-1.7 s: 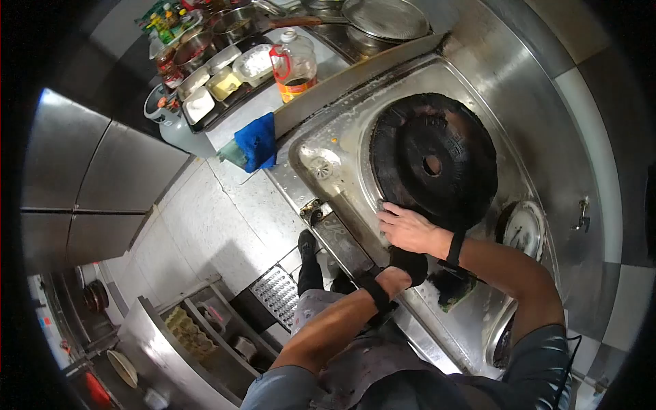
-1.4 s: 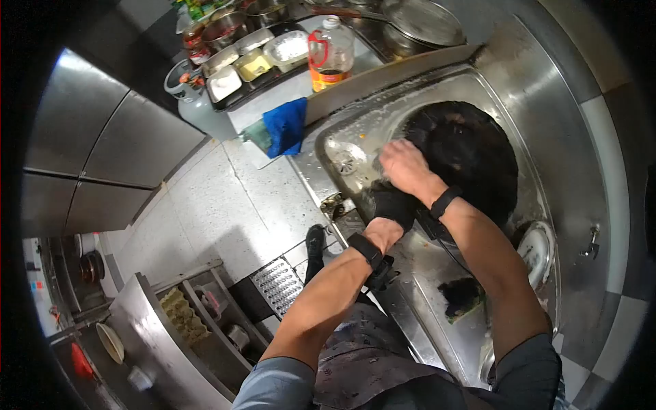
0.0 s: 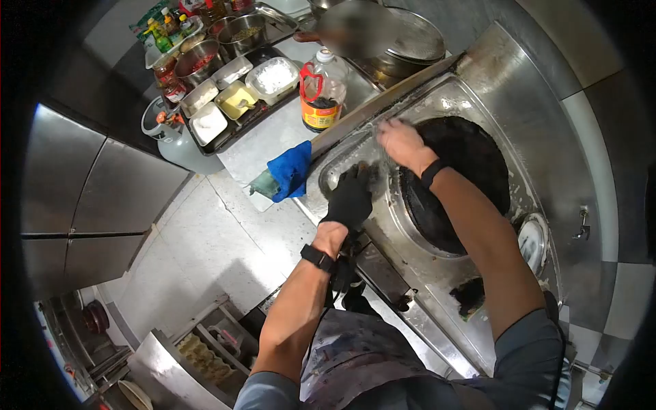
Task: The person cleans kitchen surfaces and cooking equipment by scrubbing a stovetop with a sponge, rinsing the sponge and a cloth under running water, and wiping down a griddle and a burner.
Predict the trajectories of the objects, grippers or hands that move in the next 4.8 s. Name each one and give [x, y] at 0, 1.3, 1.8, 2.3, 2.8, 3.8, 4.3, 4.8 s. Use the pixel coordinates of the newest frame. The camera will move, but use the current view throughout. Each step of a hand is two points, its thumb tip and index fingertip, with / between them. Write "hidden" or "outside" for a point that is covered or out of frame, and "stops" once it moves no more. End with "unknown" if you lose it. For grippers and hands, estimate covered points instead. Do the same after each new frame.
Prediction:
steel wool scourer: [380, 134] [385, 159] [391, 128] [393, 208] [456, 285] [455, 290] [466, 273] [437, 260]
left hand: [367, 193]/[370, 172] [393, 196]/[393, 189] [386, 194]/[387, 180] [396, 261]/[400, 251] [438, 282]/[442, 270] [436, 282]/[433, 278] [446, 260]/[453, 256] [421, 270]/[436, 264]
right hand: [385, 145]/[384, 143] [388, 168]/[386, 163] [392, 136]/[394, 131] [398, 233]/[394, 228] [464, 283]/[470, 270] [459, 296]/[457, 284] [464, 284]/[473, 278] [428, 268]/[429, 266]

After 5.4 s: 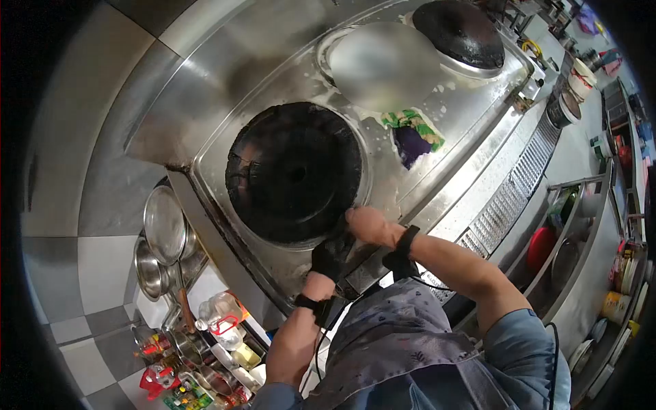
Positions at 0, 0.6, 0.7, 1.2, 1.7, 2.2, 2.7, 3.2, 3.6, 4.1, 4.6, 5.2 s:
steel wool scourer: [346, 228] [325, 244] [312, 250] [365, 174] [365, 132] [388, 156] [452, 79] [425, 110] [384, 122] [400, 133] [385, 175] [394, 203]
green and purple sponge: [413, 136] [413, 136] [413, 136] [413, 136] [413, 136] [413, 136] [406, 128] [392, 139] [388, 170] [380, 188] [354, 218] [333, 247]
left hand: [355, 242]/[354, 228] [326, 257]/[324, 246] [316, 263]/[314, 253] [381, 196]/[379, 190] [397, 167]/[393, 164] [423, 173]/[417, 167] [425, 117]/[423, 120] [424, 139]/[411, 123] [413, 160]/[387, 152] [395, 173]/[380, 171] [375, 197]/[357, 199] [338, 235]/[328, 238]
right hand: [355, 225]/[359, 220] [328, 243]/[338, 241] [317, 249]/[328, 247] [371, 180]/[374, 177] [370, 136]/[367, 135] [392, 163]/[384, 151] [450, 74]/[447, 70] [433, 115]/[417, 102] [393, 128]/[380, 122] [412, 132]/[396, 131] [408, 177]/[396, 183] [407, 199]/[400, 207]

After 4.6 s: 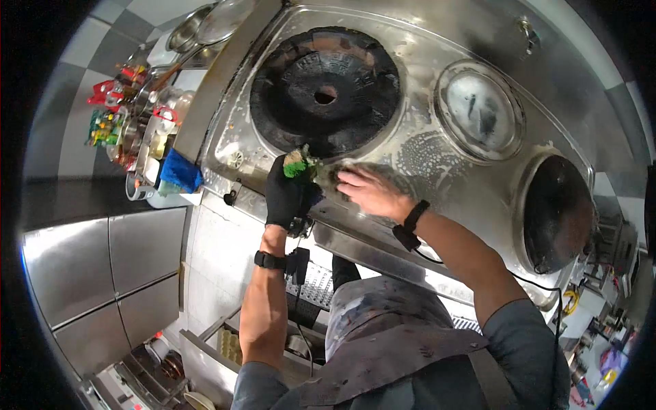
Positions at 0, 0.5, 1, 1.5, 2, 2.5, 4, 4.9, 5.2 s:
steel wool scourer: [351, 179] [332, 202] [345, 203] [316, 192] [276, 177] [307, 178] [483, 237] [471, 233] [471, 233]
green and purple sponge: [299, 169] [267, 164] [248, 162] [225, 162] [216, 145] [234, 141] hidden hidden hidden
gray cloth: [485, 118] [485, 118] [485, 118] [485, 118] [485, 118] [485, 118] [475, 128] [516, 119] [526, 128]
left hand: [312, 177]/[302, 160] [264, 160]/[259, 152] [231, 154]/[231, 148] [201, 154]/[205, 149] [196, 137]/[198, 129] [215, 129]/[225, 123] [474, 138]/[472, 118] [525, 109]/[523, 106] [505, 109]/[503, 102]
right hand: [359, 204]/[346, 193] [338, 212]/[328, 208] [357, 214]/[337, 209] [323, 202]/[315, 201] [280, 186]/[268, 182] [313, 197]/[295, 187] [485, 251]/[491, 238] [496, 139]/[509, 127] [540, 142]/[541, 140]

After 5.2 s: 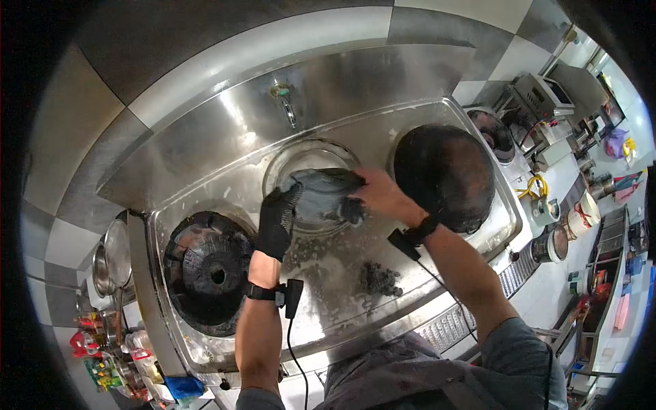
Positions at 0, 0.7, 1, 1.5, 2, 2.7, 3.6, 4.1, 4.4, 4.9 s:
gray cloth: [326, 196] [385, 130] [418, 119] [477, 136] [503, 202] [407, 274] [401, 226] [382, 141] [378, 151] [344, 249]
left hand: [301, 200]/[300, 192] [376, 236]/[377, 232] [382, 245]/[385, 238] [408, 241]/[411, 234] [418, 272]/[414, 258] [338, 303]/[329, 281] [401, 237]/[398, 227] [363, 165]/[360, 160] [367, 183]/[366, 178] [343, 267]/[337, 263]
right hand: [344, 194]/[349, 183] [398, 117]/[393, 112] [441, 115]/[438, 111] [489, 161]/[489, 159] [506, 225]/[506, 222] [379, 286]/[382, 277] [445, 274]/[444, 268] [441, 280]/[437, 273] [453, 271]/[451, 266] [395, 289]/[390, 278]

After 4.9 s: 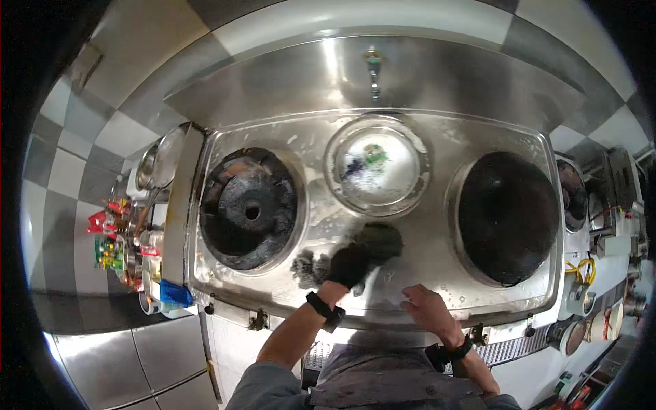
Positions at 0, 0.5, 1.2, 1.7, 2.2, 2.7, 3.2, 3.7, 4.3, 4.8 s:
gray cloth: [378, 242] [309, 177] [285, 172] [271, 137] [289, 190] [288, 143] [229, 142] [184, 163] [193, 175] [196, 252]
left hand: [369, 258]/[366, 251] [304, 171]/[301, 169] [246, 265]/[246, 260] [251, 273]/[250, 269] [237, 261]/[234, 251] [219, 260]/[217, 252] [200, 262]/[198, 256] [190, 191]/[187, 181] [200, 188]/[203, 180] [214, 263]/[213, 260]
right hand: [404, 305]/[405, 292] [369, 316]/[368, 307] [283, 205]/[294, 185] [274, 149]/[272, 139] [302, 231]/[300, 214] [298, 148]/[307, 138] [226, 145]/[230, 136] [197, 215]/[196, 210] [248, 247]/[248, 243] [234, 268]/[237, 263]

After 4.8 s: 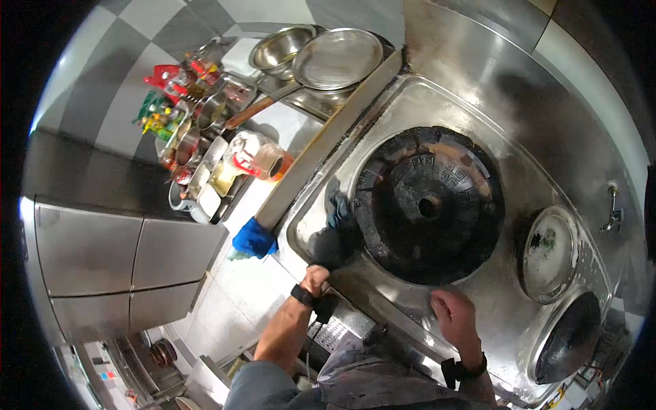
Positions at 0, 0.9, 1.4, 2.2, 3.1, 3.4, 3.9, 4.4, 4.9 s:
steel wool scourer: hidden hidden hidden [477, 333] [490, 309] [519, 303] [552, 273] [556, 249] [560, 254]
gray cloth: [339, 217] [469, 325] [475, 320] [571, 300] [571, 300] [571, 300] hidden hidden hidden
left hand: [346, 236]/[344, 231] [416, 332]/[414, 320] [444, 336]/[462, 315] [480, 340]/[483, 328] [499, 319]/[505, 303] [521, 313]/[525, 299] [553, 300]/[557, 280] [567, 270]/[573, 253] [570, 252]/[571, 249]
right hand: [437, 303]/[437, 295] [491, 323]/[497, 309] [477, 338]/[483, 332] [595, 272]/[597, 266] [614, 255]/[622, 247] [538, 330]/[539, 314] [576, 290]/[575, 280] [573, 250]/[579, 242] [593, 252]/[584, 248]

